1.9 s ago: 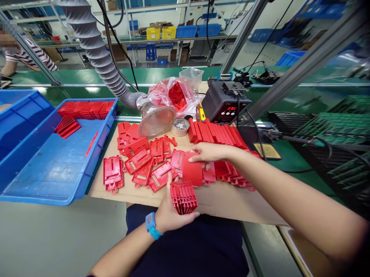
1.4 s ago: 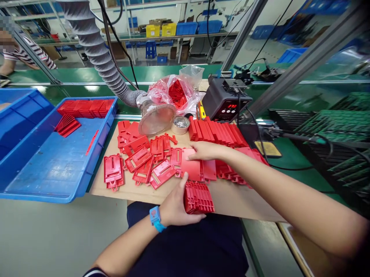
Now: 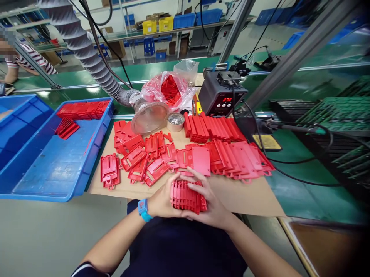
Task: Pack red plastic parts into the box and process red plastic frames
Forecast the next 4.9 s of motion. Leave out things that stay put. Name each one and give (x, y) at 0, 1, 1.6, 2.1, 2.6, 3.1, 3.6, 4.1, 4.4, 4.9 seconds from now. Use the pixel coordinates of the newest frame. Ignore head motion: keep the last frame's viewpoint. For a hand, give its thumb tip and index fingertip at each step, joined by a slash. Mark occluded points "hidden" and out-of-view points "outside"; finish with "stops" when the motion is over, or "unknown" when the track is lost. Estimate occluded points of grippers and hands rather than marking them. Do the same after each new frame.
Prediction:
stack of red plastic frames: (187, 196) (186, 198) (109, 195) (65, 101) (73, 104) (78, 131) stops
left hand: (190, 221)/(179, 172) (184, 217)/(179, 171) (132, 207)/(108, 174) (88, 115)/(42, 106) (73, 135)/(65, 121) (65, 126)/(60, 123) (66, 124)/(61, 122) (74, 126)/(64, 115) (70, 124)/(64, 113) (61, 125)/(51, 117)
right hand: (185, 215)/(188, 186) (182, 204)/(182, 193) (110, 217)/(108, 166) (57, 108)/(63, 78) (68, 106)/(66, 90) (84, 134)/(70, 129) (83, 133)/(75, 128) (83, 132)/(74, 128) (83, 132)/(73, 127) (83, 132)/(71, 125)

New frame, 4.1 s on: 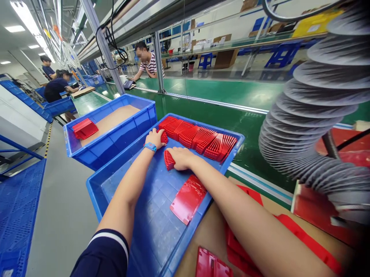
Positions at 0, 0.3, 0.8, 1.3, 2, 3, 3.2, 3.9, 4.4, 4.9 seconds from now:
stack of red plastic frames: (169, 159) (169, 160) (169, 159) (168, 159) (162, 147) (156, 142) (155, 142) (155, 138) stops
left hand: (166, 145)/(163, 129) (162, 141)/(164, 126) (156, 141)/(152, 128) (146, 143)/(142, 137) (149, 138)/(146, 137) (147, 140)/(143, 139) (145, 140)/(144, 139) (155, 140)/(150, 138) stops
right hand: (175, 165)/(167, 152) (175, 165)/(167, 150) (174, 165)/(166, 147) (175, 164)/(166, 146) (168, 153)/(155, 139) (164, 142)/(155, 132) (163, 143)/(155, 134) (164, 139)/(158, 130) (160, 146)/(159, 131) (168, 138)/(166, 126)

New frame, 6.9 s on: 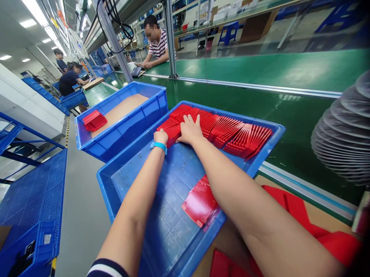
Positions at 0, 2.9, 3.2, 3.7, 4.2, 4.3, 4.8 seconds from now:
bunch of red plastic plates: (201, 202) (201, 202) (201, 202) (198, 199) (192, 212) (189, 220) hidden
left hand: (164, 128)/(161, 129) (190, 130)/(170, 113) (178, 158)/(153, 112) (214, 188)/(207, 180) unknown

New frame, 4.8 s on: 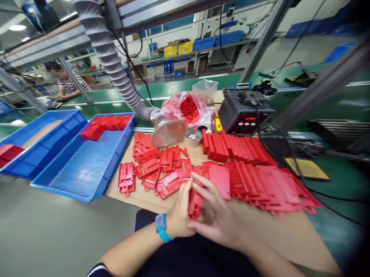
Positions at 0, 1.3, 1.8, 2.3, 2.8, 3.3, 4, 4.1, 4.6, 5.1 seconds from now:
bunch of red plastic plates: (195, 201) (175, 213) (195, 218) (182, 216) (212, 224) (211, 224) (205, 217) (199, 214) (195, 213) (194, 207)
red plastic frame: hidden hidden (212, 176) (218, 182) (216, 185) (219, 177) (210, 215) hidden hidden hidden
left hand: (206, 216)/(194, 180) (177, 204)/(188, 207) (214, 236)/(197, 193) (177, 200)/(198, 214) (223, 230)/(222, 205) (224, 230)/(217, 202) (207, 206)/(212, 199) (208, 217)/(201, 192) (207, 230)/(202, 206) (207, 228)/(193, 196)
right hand: (189, 221)/(191, 185) (221, 184)/(218, 163) (198, 197)/(193, 194) (218, 177)/(202, 161) (213, 186)/(201, 167) (219, 161)/(219, 162) (218, 191)/(211, 185) (234, 179)/(224, 173) (245, 188)/(225, 164) (260, 179)/(260, 171)

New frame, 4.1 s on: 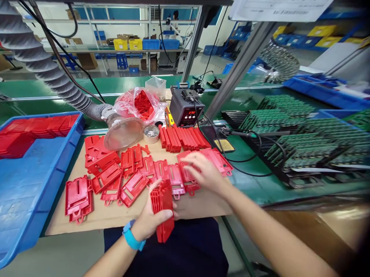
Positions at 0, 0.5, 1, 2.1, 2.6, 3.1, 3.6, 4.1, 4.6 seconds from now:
bunch of red plastic plates: (163, 210) (160, 211) (157, 206) (161, 208) (156, 211) (152, 213) (156, 215) (157, 212) (157, 216)
red plastic frame: hidden hidden hidden hidden hidden (205, 166) (206, 169) (197, 163) (169, 208)
left hand: (171, 211)/(163, 187) (172, 223)/(164, 204) (171, 221)/(155, 197) (166, 233)/(146, 184) (163, 233)/(147, 187) (162, 226)/(138, 185) (166, 230)/(143, 188) (167, 227)/(146, 186) (166, 230)/(141, 194)
right hand: (186, 167)/(179, 163) (194, 170)/(179, 153) (202, 164)/(202, 157) (168, 219)/(158, 206) (160, 234)/(151, 209) (203, 161)/(201, 154) (192, 176)/(189, 161) (194, 153)/(190, 145) (171, 220)/(167, 195)

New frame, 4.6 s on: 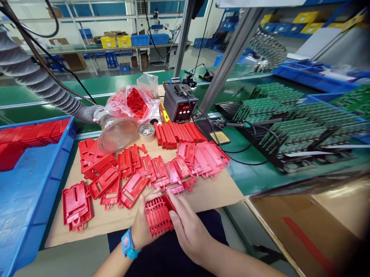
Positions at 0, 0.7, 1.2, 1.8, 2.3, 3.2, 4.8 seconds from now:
bunch of red plastic plates: (158, 215) (160, 213) (161, 217) (163, 222) (159, 215) (156, 214) (153, 211)
red plastic frame: hidden (207, 162) (212, 153) (178, 221) hidden hidden hidden
right hand: (173, 218)/(167, 194) (204, 168)/(196, 149) (211, 149)/(210, 145) (185, 231)/(171, 205) (208, 177)/(199, 165) (210, 162)/(206, 151) (159, 233)/(156, 192)

